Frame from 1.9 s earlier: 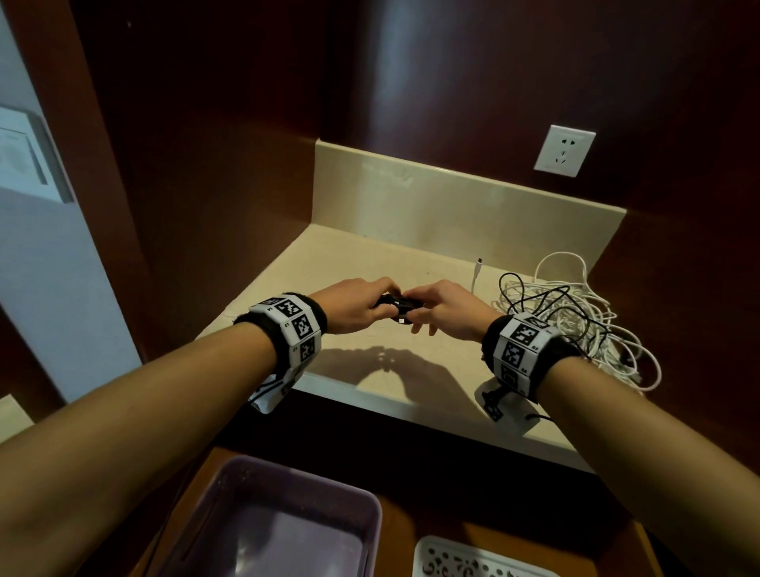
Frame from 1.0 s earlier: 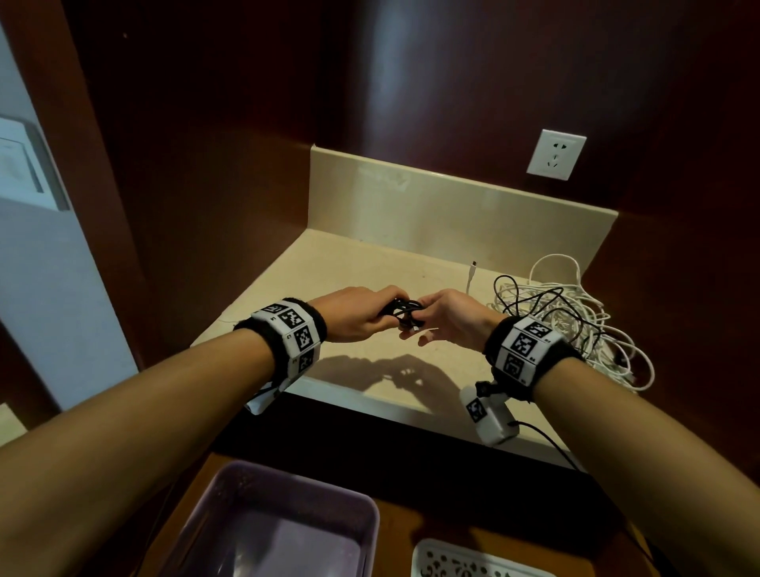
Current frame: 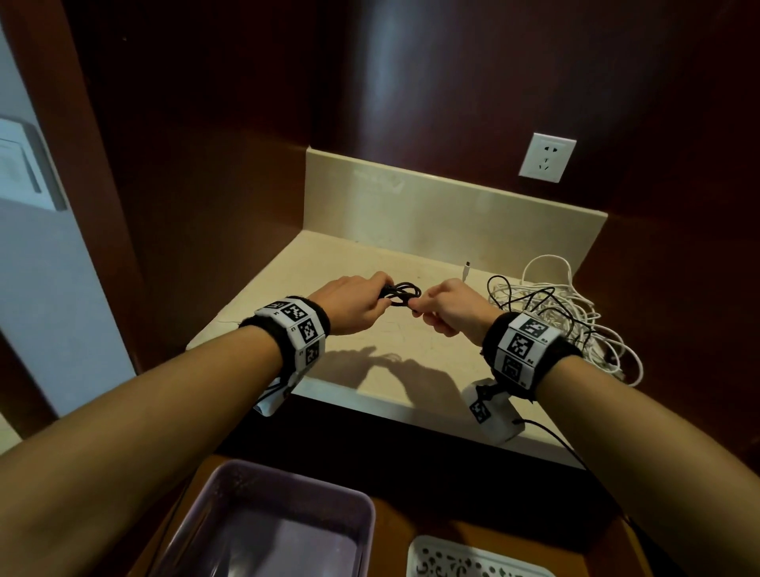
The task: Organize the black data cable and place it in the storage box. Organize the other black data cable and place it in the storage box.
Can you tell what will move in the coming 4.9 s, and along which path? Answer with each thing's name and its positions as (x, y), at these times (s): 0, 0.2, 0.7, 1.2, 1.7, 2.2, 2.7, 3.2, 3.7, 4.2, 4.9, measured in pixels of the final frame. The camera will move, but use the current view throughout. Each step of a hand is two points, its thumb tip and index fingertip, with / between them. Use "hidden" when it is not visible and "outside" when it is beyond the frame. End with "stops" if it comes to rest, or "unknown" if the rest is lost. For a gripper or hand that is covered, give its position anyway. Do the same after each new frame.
black data cable: (400, 294) (405, 298) (419, 298) (404, 326) (367, 368) (314, 448) (297, 502) (302, 531) stops
left hand: (388, 296)/(387, 284) (391, 301)/(391, 295) (411, 302)/(407, 300) (407, 339)/(405, 318) (352, 381)/(354, 374) (279, 429)/(286, 390) (251, 444)/(252, 417) (261, 436)/(261, 410) (301, 390)/(304, 362) (413, 360)/(414, 329) (501, 323)/(493, 299)
right hand: (410, 303)/(417, 315) (419, 307)/(428, 320) (429, 317)/(441, 304) (428, 341)/(427, 332) (373, 383)/(375, 383) (305, 473)/(325, 478) (284, 529)/(310, 511) (297, 493)/(309, 477) (351, 421)/(361, 404) (468, 395)/(475, 376) (548, 370)/(545, 355)

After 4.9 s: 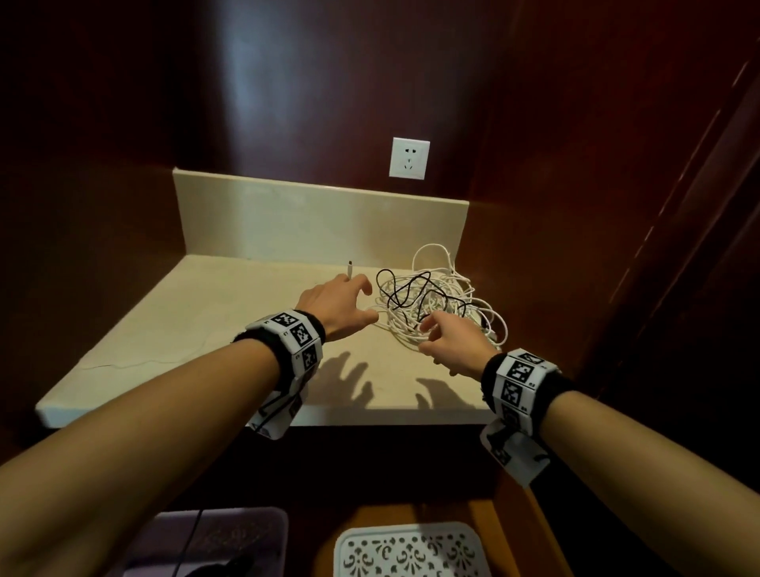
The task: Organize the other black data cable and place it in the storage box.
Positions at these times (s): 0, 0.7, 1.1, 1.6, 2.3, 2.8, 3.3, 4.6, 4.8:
black data cable: (422, 295) (422, 295) (414, 293) (404, 279) (358, 319) (339, 328) (323, 334) (334, 341) (327, 335)
left hand: (376, 310)/(369, 290) (376, 297)/(368, 284) (374, 301)/(368, 288) (381, 284)/(365, 269) (321, 306)/(315, 316) (313, 322)/(315, 327) (292, 316)/(297, 320) (322, 349)/(320, 349) (311, 343)/(308, 341)
right hand: (423, 343)/(421, 331) (442, 308)/(445, 282) (449, 288)/(445, 292) (421, 246)/(421, 250) (371, 339)/(377, 346) (353, 338)/(352, 334) (372, 310)/(368, 306) (354, 338)/(351, 312) (384, 319)/(371, 288)

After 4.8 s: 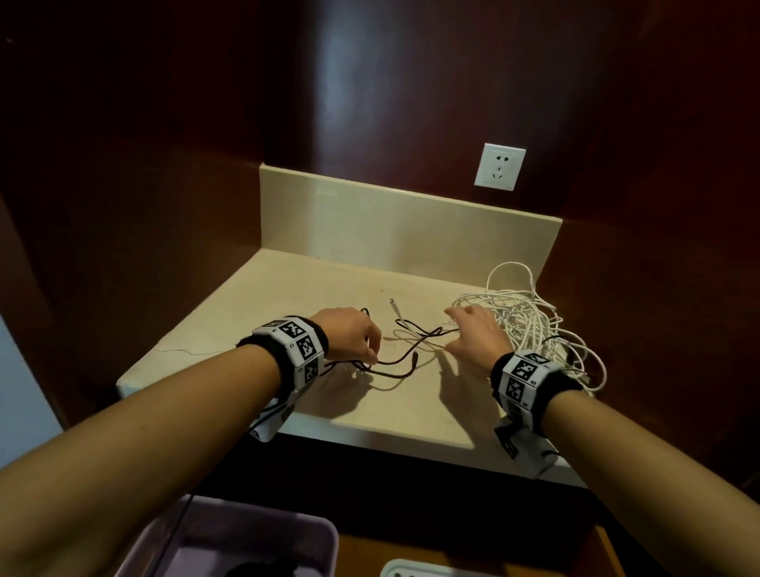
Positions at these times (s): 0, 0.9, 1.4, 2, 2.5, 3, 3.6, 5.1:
black data cable: (393, 350) (384, 328) (374, 317) (393, 309) (409, 305) (417, 322) (456, 314) (419, 316)
left hand: (379, 358)/(375, 355) (370, 319)/(365, 322) (357, 322)/(356, 319) (343, 290)/(345, 299) (415, 284)/(413, 294) (435, 300)/(438, 281) (453, 315)/(452, 319) (416, 320)/(415, 329)
right hand: (459, 341)/(447, 305) (456, 307)/(453, 316) (427, 306)/(424, 308) (456, 316)/(464, 328) (448, 303)/(442, 301) (481, 301)/(478, 310) (477, 317)/(479, 332) (487, 269)/(470, 267)

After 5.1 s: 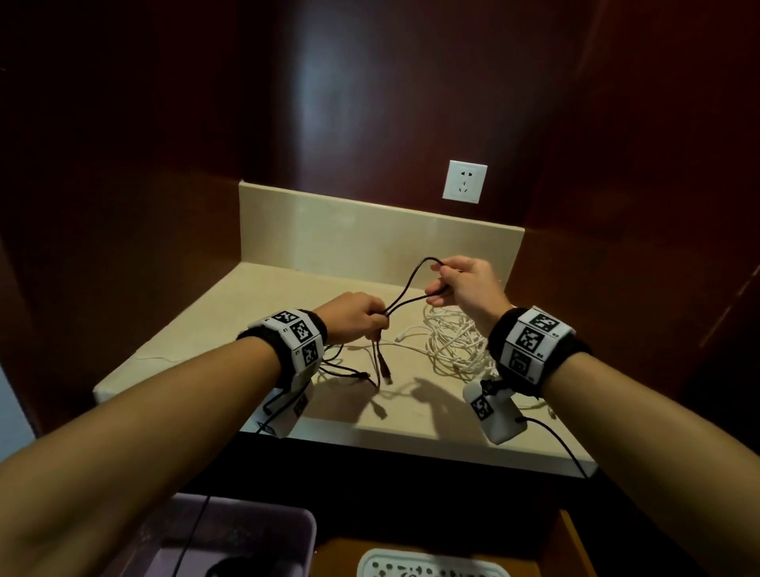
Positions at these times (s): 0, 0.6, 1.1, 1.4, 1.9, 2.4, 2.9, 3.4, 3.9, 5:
black data cable: (387, 315) (374, 330) (370, 327) (376, 323) (353, 328) (386, 333) (384, 323) (398, 328) (385, 313) (383, 316)
left hand: (384, 319)/(384, 328) (382, 319)/(388, 323) (364, 320)/(359, 335) (358, 300)/(363, 311) (327, 300)/(348, 307) (350, 323)/(333, 330) (349, 306)/(346, 311) (365, 296)/(350, 318) (375, 301)/(353, 315) (375, 315)/(361, 314)
right hand: (446, 270)/(433, 269) (407, 312)/(412, 327) (416, 306)/(429, 325) (392, 328)/(396, 341) (378, 339)/(379, 340) (398, 322)/(405, 335) (381, 301)/(399, 318) (407, 323)/(407, 318) (414, 312)/(415, 306) (404, 305)/(416, 286)

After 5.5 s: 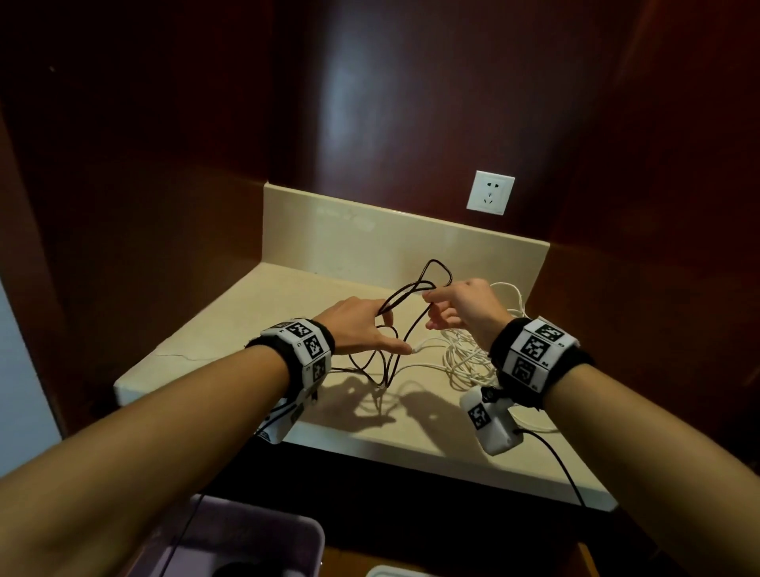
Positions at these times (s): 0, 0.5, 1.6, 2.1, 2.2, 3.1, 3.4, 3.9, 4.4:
black data cable: (404, 309) (400, 316) (395, 314) (388, 294) (383, 292) (362, 312) (368, 322) (370, 323) (384, 322)
left hand: (413, 346)/(390, 324) (385, 325)/(372, 345) (386, 316)/(369, 335) (380, 278)/(360, 309) (374, 275)/(356, 306) (341, 304)/(317, 325) (346, 357)/(314, 335) (338, 340)/(316, 349) (370, 326)/(354, 338)
right hand: (426, 300)/(427, 305) (440, 310)/(444, 319) (423, 318)/(445, 342) (409, 328)/(374, 314) (397, 336)/(360, 317) (374, 337)/(363, 350) (373, 322)/(405, 341) (374, 333)/(406, 352) (389, 331)/(408, 346)

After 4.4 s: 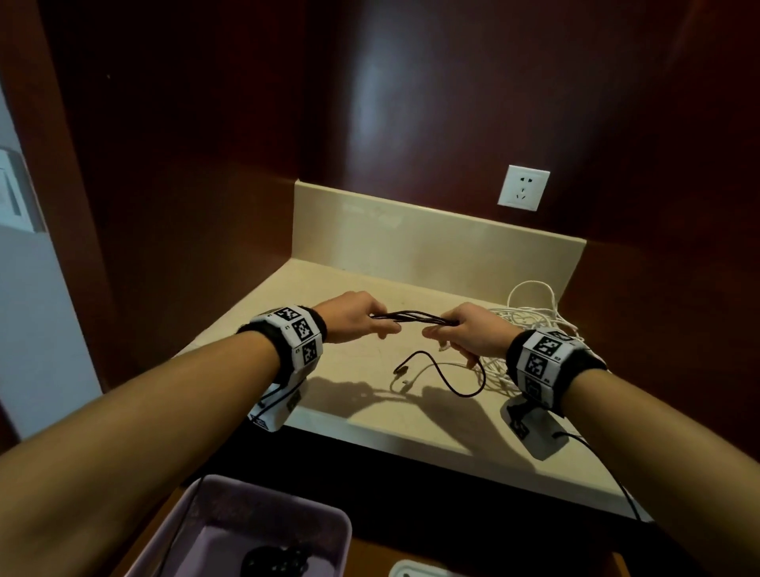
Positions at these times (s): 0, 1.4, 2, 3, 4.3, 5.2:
black data cable: (416, 320) (419, 325) (403, 318) (421, 313) (419, 337) (414, 335)
left hand: (402, 323)/(386, 335) (405, 317)/(384, 327) (417, 349)/(398, 311) (412, 335)/(419, 311) (410, 347)/(401, 347) (416, 349)/(405, 357)
right hand: (420, 329)/(439, 344) (414, 323)/(426, 334) (402, 308)/(407, 325) (425, 309)/(426, 322) (424, 337)/(429, 323) (425, 323)/(442, 328)

